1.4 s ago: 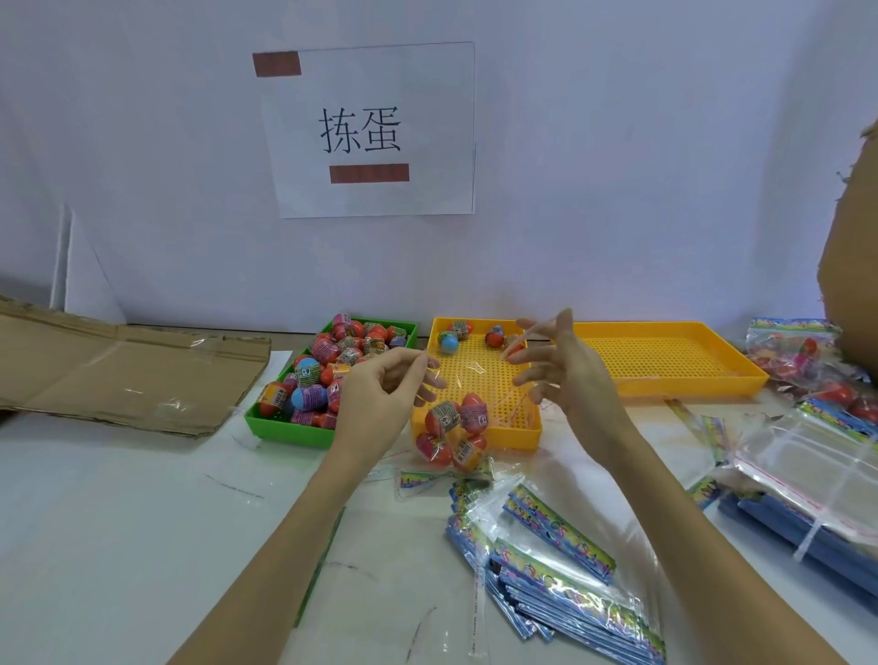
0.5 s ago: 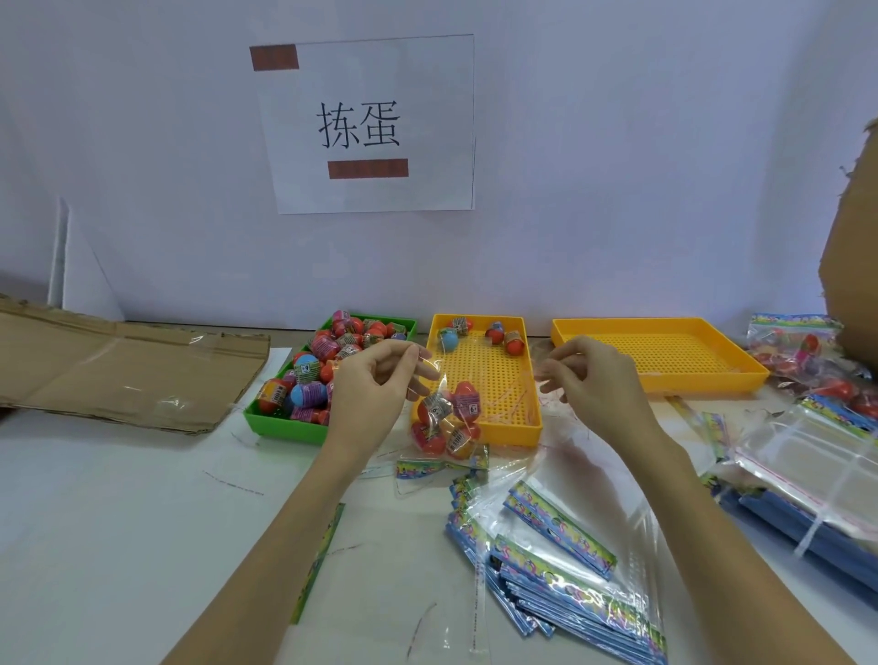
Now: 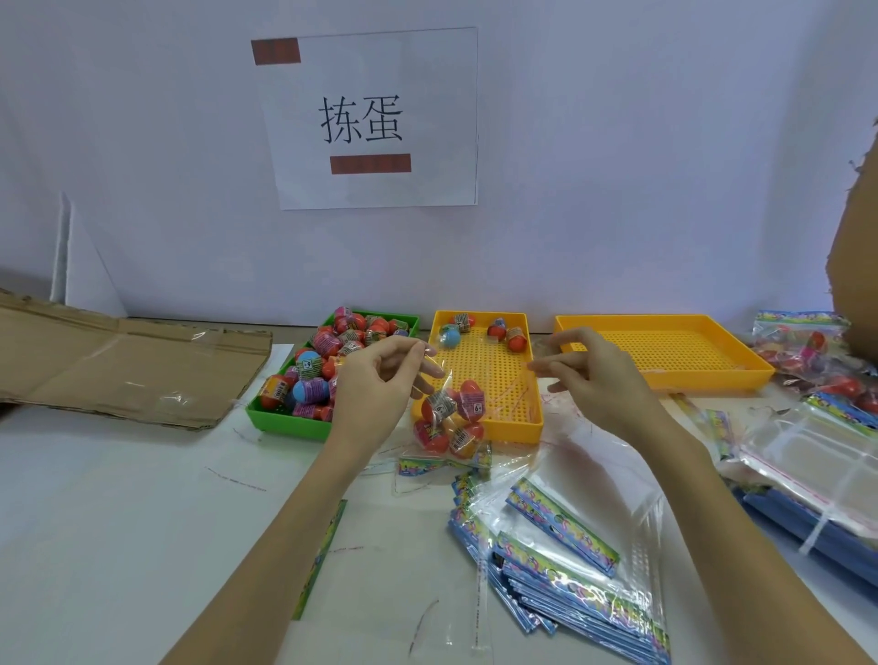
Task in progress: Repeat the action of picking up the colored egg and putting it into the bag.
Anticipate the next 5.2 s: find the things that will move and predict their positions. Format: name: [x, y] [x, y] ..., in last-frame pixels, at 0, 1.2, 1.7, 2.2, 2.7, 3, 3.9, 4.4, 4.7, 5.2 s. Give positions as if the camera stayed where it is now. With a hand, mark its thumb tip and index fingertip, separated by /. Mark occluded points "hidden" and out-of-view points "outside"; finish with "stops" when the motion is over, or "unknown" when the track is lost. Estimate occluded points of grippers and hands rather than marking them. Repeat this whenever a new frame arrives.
clear plastic bag of colored eggs: [450, 418] [451, 422] [452, 424] [460, 417] [477, 417] [471, 413] [467, 408] [456, 391] stops
left hand: [415, 349]/[431, 353] [419, 352]/[431, 355] [423, 350]/[440, 354] [426, 346]/[443, 348] [441, 372]/[449, 367] [435, 370]/[438, 355] [439, 377]/[435, 362] [432, 347]/[437, 350] stops
right hand: [556, 361]/[548, 346] [532, 392]/[543, 372] [562, 379]/[545, 371] [487, 365]/[483, 366] [510, 366]/[501, 363] [510, 367]/[499, 357] [498, 368]/[497, 355] [492, 359]/[485, 357] [501, 348]/[502, 362] [494, 347]/[492, 354]

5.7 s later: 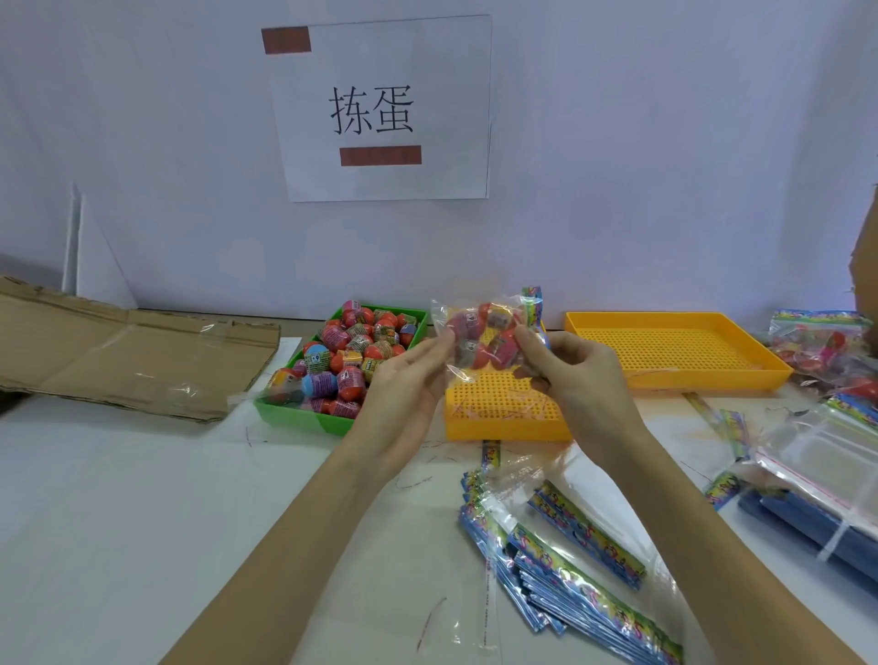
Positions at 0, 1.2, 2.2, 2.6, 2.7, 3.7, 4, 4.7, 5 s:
clear plastic bag of colored eggs: [484, 336] [496, 367] [474, 380] [479, 379] [475, 378] [447, 351] [479, 354] [472, 373] [452, 363]
left hand: [450, 334]/[469, 334] [460, 374]/[474, 336] [442, 346]/[444, 350] [441, 337]/[442, 352] [443, 337]/[445, 350] [412, 317]/[423, 314] [431, 316]/[461, 307] [428, 333]/[437, 340] [403, 323]/[416, 337]
right hand: [521, 330]/[515, 350] [547, 302]/[506, 321] [508, 343]/[503, 349] [513, 334]/[509, 347] [509, 336]/[507, 346] [525, 321]/[488, 363] [500, 361]/[509, 326] [509, 333]/[485, 351] [490, 366]/[486, 395]

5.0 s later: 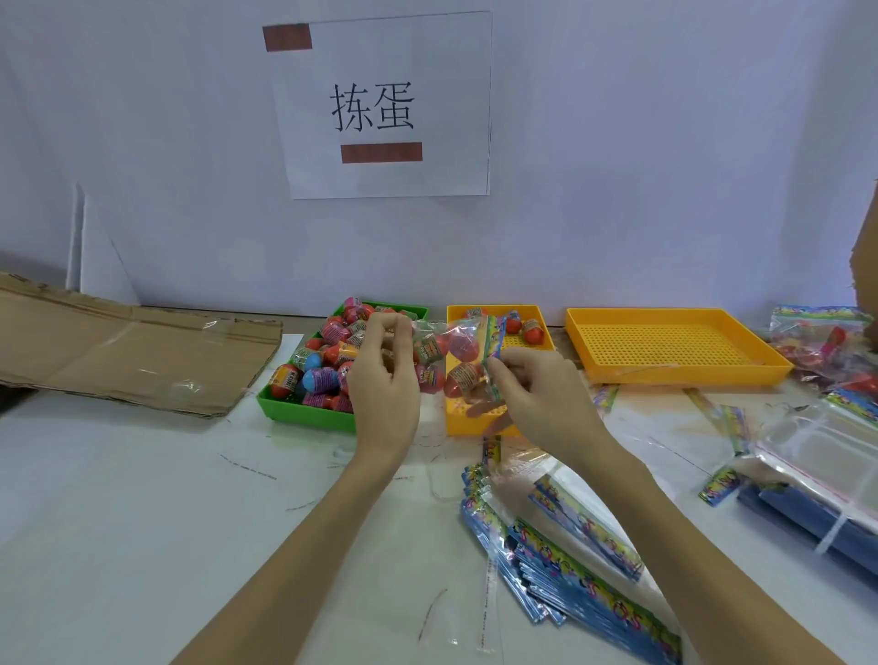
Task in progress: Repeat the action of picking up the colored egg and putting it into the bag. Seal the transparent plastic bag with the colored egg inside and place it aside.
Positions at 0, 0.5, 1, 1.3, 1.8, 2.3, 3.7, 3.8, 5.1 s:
clear plastic bag of colored eggs: [453, 358] [472, 366] [476, 371] [509, 317] [808, 311] stops
clear plastic bag with printed header: hidden hidden [602, 499] [602, 499] [607, 513] [571, 488] [474, 353] [472, 350] [470, 339]
left hand: [404, 318]/[418, 333] [419, 329]/[425, 364] [446, 333]/[463, 349] [402, 313]/[436, 324] [595, 495]/[627, 479] [566, 469]/[566, 446] [459, 343]/[453, 346] [462, 358]/[457, 359] [462, 346]/[467, 336]
right hand: [490, 361]/[487, 389] [517, 327]/[524, 378] [514, 318]/[512, 362] [533, 310]/[512, 325] [573, 310]/[558, 312] [569, 325]/[556, 328] [529, 343]/[521, 341] [531, 333]/[533, 330] [533, 330]/[506, 345]

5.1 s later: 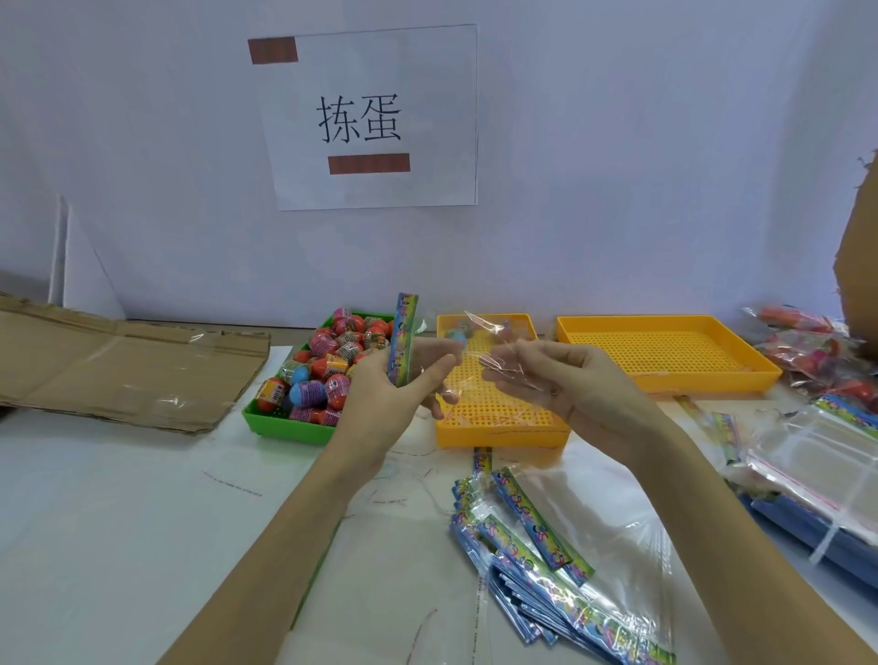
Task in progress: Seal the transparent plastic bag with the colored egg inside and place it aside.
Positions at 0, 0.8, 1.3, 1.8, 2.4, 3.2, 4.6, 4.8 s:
clear plastic bag with printed header: [457, 351] [447, 369] [460, 355] [466, 358] [467, 365] [434, 389] [449, 433] [452, 427]
red egg with orange wrapper: [521, 339] [521, 339] [521, 339] [521, 339] [521, 339] hidden [478, 319] [471, 340]
left hand: [450, 358]/[455, 347] [452, 371]/[448, 362] [460, 370]/[454, 335] [463, 368]/[461, 361] [477, 382]/[476, 367] [441, 368]/[428, 345] [482, 417]/[469, 376] [483, 409]/[459, 348]
right hand: [520, 340]/[495, 356] [495, 356]/[480, 362] [522, 328]/[488, 343] [504, 345]/[480, 356] [493, 349]/[459, 355] [540, 313]/[510, 334] [489, 317]/[485, 306] [473, 331]/[462, 321]

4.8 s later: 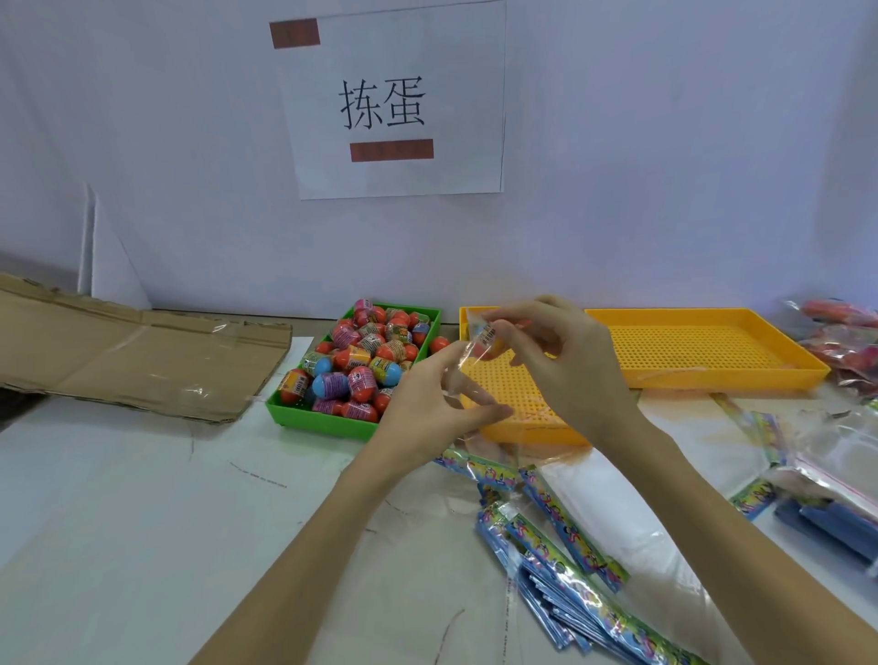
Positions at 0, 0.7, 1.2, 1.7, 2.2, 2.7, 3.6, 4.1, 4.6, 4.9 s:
clear plastic bag with printed header: [479, 422] [475, 410] [462, 429] [472, 432] [454, 395] [476, 393] [473, 396] [471, 393] [464, 390] [464, 389]
red egg with orange wrapper: [499, 333] [474, 359] [453, 377] [457, 421] [438, 406] [459, 399] [462, 378] [459, 376] [454, 367] [450, 365]
blue egg: [479, 330] [479, 330] [479, 330] [479, 330] [475, 333] [502, 323] [519, 312] [491, 345] [500, 341] [486, 352]
left hand: [511, 405]/[486, 341] [493, 366]/[489, 337] [473, 368]/[480, 355] [501, 374]/[494, 379] [446, 328]/[462, 369] [480, 382]/[463, 350] [498, 381]/[486, 344] [493, 378]/[482, 339] [485, 371]/[474, 339] [481, 361]/[473, 341]
right hand: [502, 324]/[490, 313] [482, 358]/[486, 339] [466, 372]/[465, 366] [521, 331]/[504, 327] [501, 366]/[462, 325] [498, 329]/[500, 316] [517, 321]/[519, 286] [499, 348]/[497, 324] [499, 349]/[505, 319] [488, 362]/[484, 334]

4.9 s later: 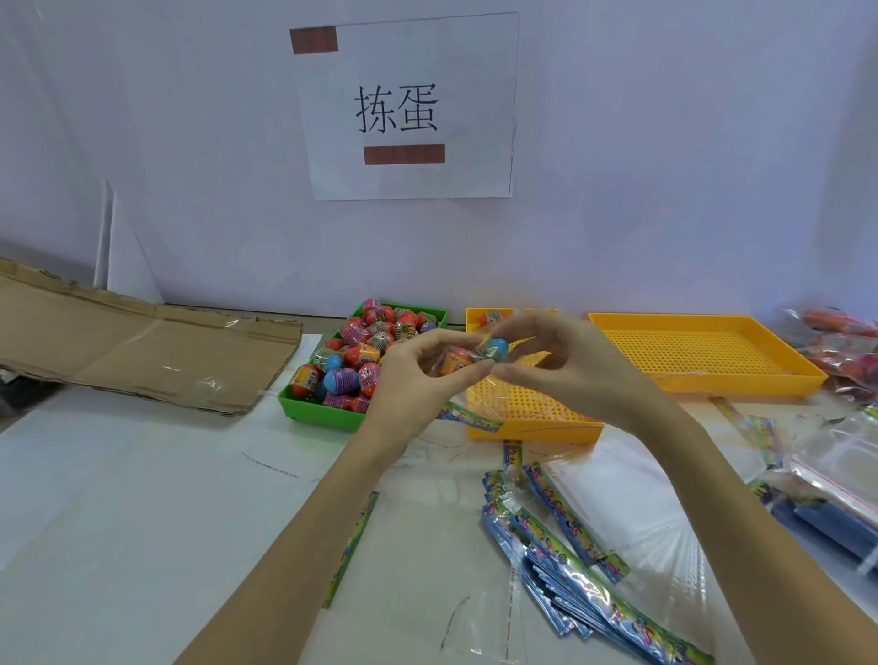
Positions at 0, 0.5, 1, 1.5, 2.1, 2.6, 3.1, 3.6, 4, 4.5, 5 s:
clear plastic bag with printed header: [472, 387] [471, 390] [468, 390] [476, 391] [464, 382] [458, 388] [466, 398] [465, 398] [468, 394] [462, 418] [450, 379]
red egg with orange wrapper: [458, 363] [457, 365] [459, 362] [458, 373] [445, 368] [442, 374] [451, 381] [454, 381] [455, 380] [450, 435] [437, 382]
blue egg: [494, 351] [481, 385] [479, 390] [484, 383] [467, 387] [464, 388] [474, 403] [477, 399] [478, 393] [479, 430] [460, 375]
red egg with blue wrapper: [530, 321] [530, 321] [530, 321] [530, 321] [526, 324] [523, 326] [551, 314] [512, 323] [503, 337] [465, 378] [437, 345]
left hand: [489, 360]/[481, 341] [484, 357]/[485, 344] [487, 356]/[492, 351] [479, 334]/[502, 346] [480, 378]/[489, 345] [490, 374]/[480, 349] [498, 378]/[489, 359] [508, 391]/[500, 351] [510, 386]/[502, 341] [513, 395]/[507, 360] [451, 335]/[460, 343]
right hand: [496, 361]/[492, 334] [495, 378]/[487, 362] [493, 371]/[483, 367] [497, 358]/[488, 352] [539, 302]/[526, 302] [523, 337]/[519, 330] [542, 318]/[547, 303] [508, 333]/[517, 303] [507, 337]/[516, 319] [482, 369]/[473, 365] [523, 325]/[507, 316]

